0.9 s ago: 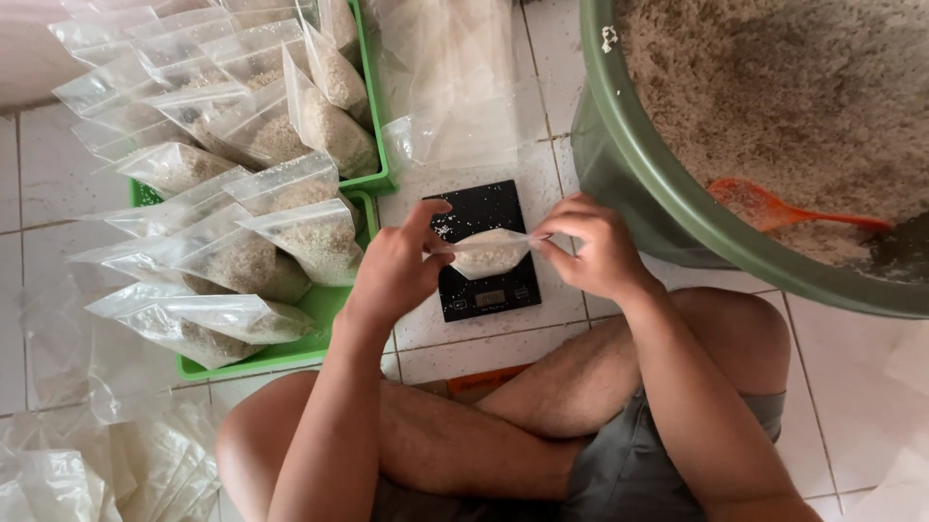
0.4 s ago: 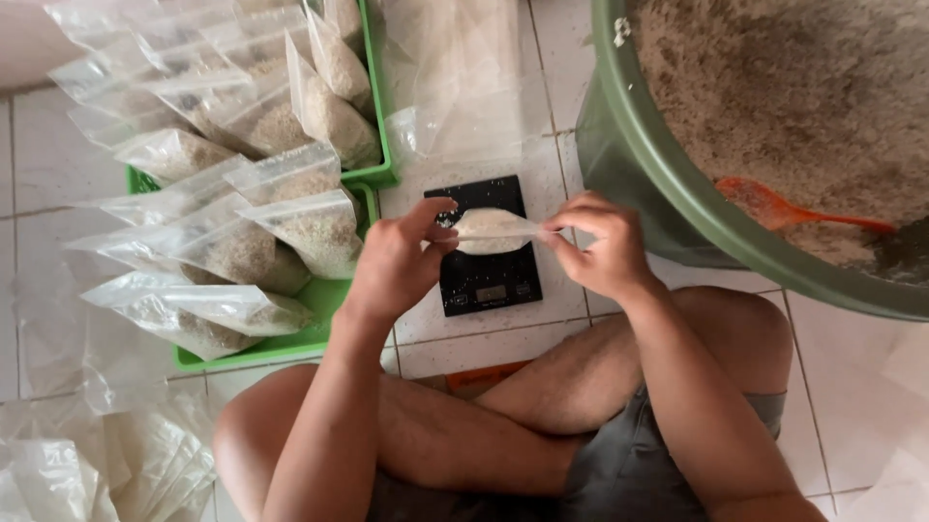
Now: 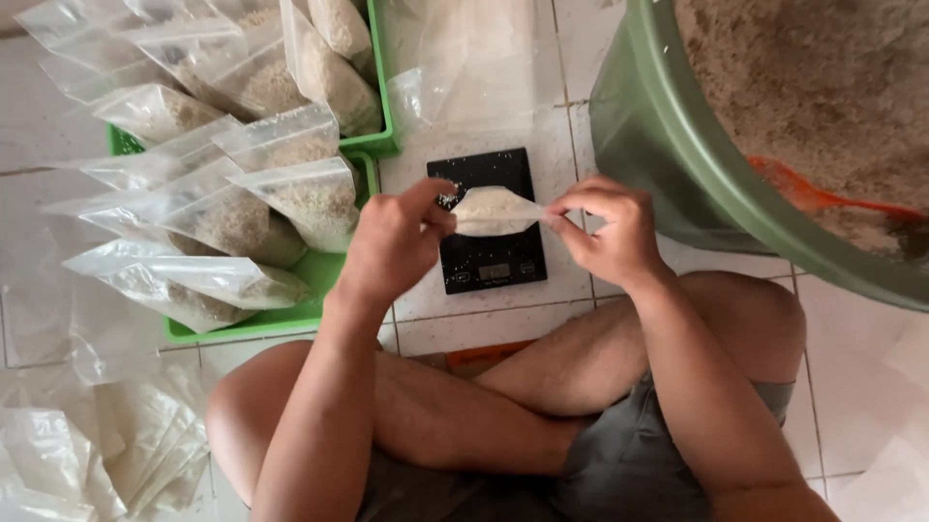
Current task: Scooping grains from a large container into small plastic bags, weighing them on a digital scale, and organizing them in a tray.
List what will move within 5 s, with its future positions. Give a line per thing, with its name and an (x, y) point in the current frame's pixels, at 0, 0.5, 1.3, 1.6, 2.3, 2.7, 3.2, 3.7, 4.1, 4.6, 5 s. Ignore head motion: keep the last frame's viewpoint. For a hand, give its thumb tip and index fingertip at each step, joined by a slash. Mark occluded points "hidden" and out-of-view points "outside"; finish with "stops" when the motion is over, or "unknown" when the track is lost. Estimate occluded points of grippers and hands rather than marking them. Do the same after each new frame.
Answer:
small clear zip bag of grains: (493, 212) (494, 213) (492, 230) (495, 232) (495, 232) (495, 232) (503, 228) (492, 228) (377, 233) (314, 253) (329, 251)
left hand: (450, 228)/(457, 193) (452, 236)/(459, 186) (458, 257)/(459, 196) (463, 268)/(462, 197) (414, 264)/(414, 201) (448, 257)/(457, 215) (493, 251)/(494, 215) (475, 210)/(476, 213) (350, 215)/(354, 202) (286, 225)/(288, 230) (305, 242)/(302, 227)
right hand: (549, 216)/(549, 215) (545, 217)/(543, 197) (535, 227)/(535, 189) (528, 236)/(533, 186) (575, 245)/(569, 207) (550, 250)/(546, 201) (568, 255)/(571, 212) (561, 271)/(565, 226) (566, 279)/(569, 234) (562, 273)/(569, 228) (559, 267)/(567, 225)

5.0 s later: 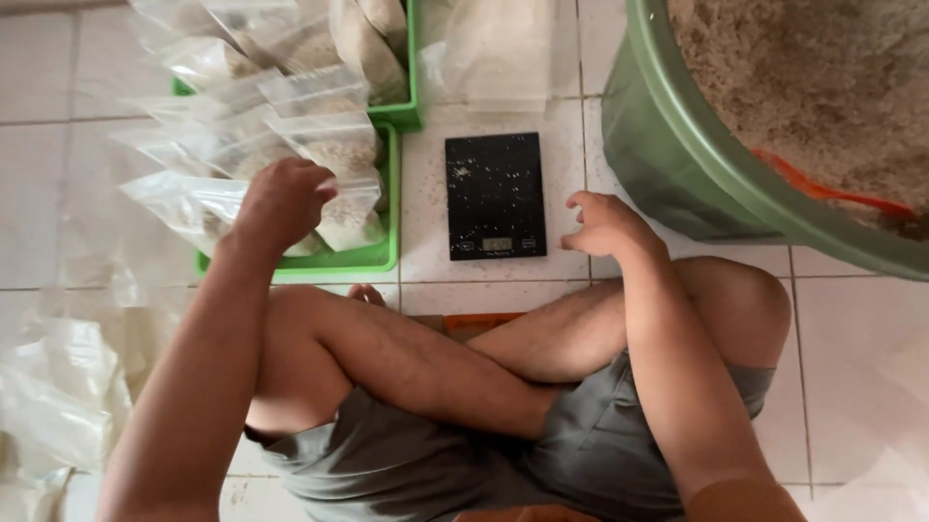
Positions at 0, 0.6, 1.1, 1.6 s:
small clear zip bag of grains: (348, 212) (345, 230) (341, 227) (350, 214)
left hand: (327, 200)/(326, 186) (308, 232)/(331, 217) (306, 215)/(313, 185) (313, 203)/(310, 103)
right hand: (560, 245)/(574, 208) (565, 238)/(575, 198) (565, 246)/(573, 205) (577, 252)/(589, 208)

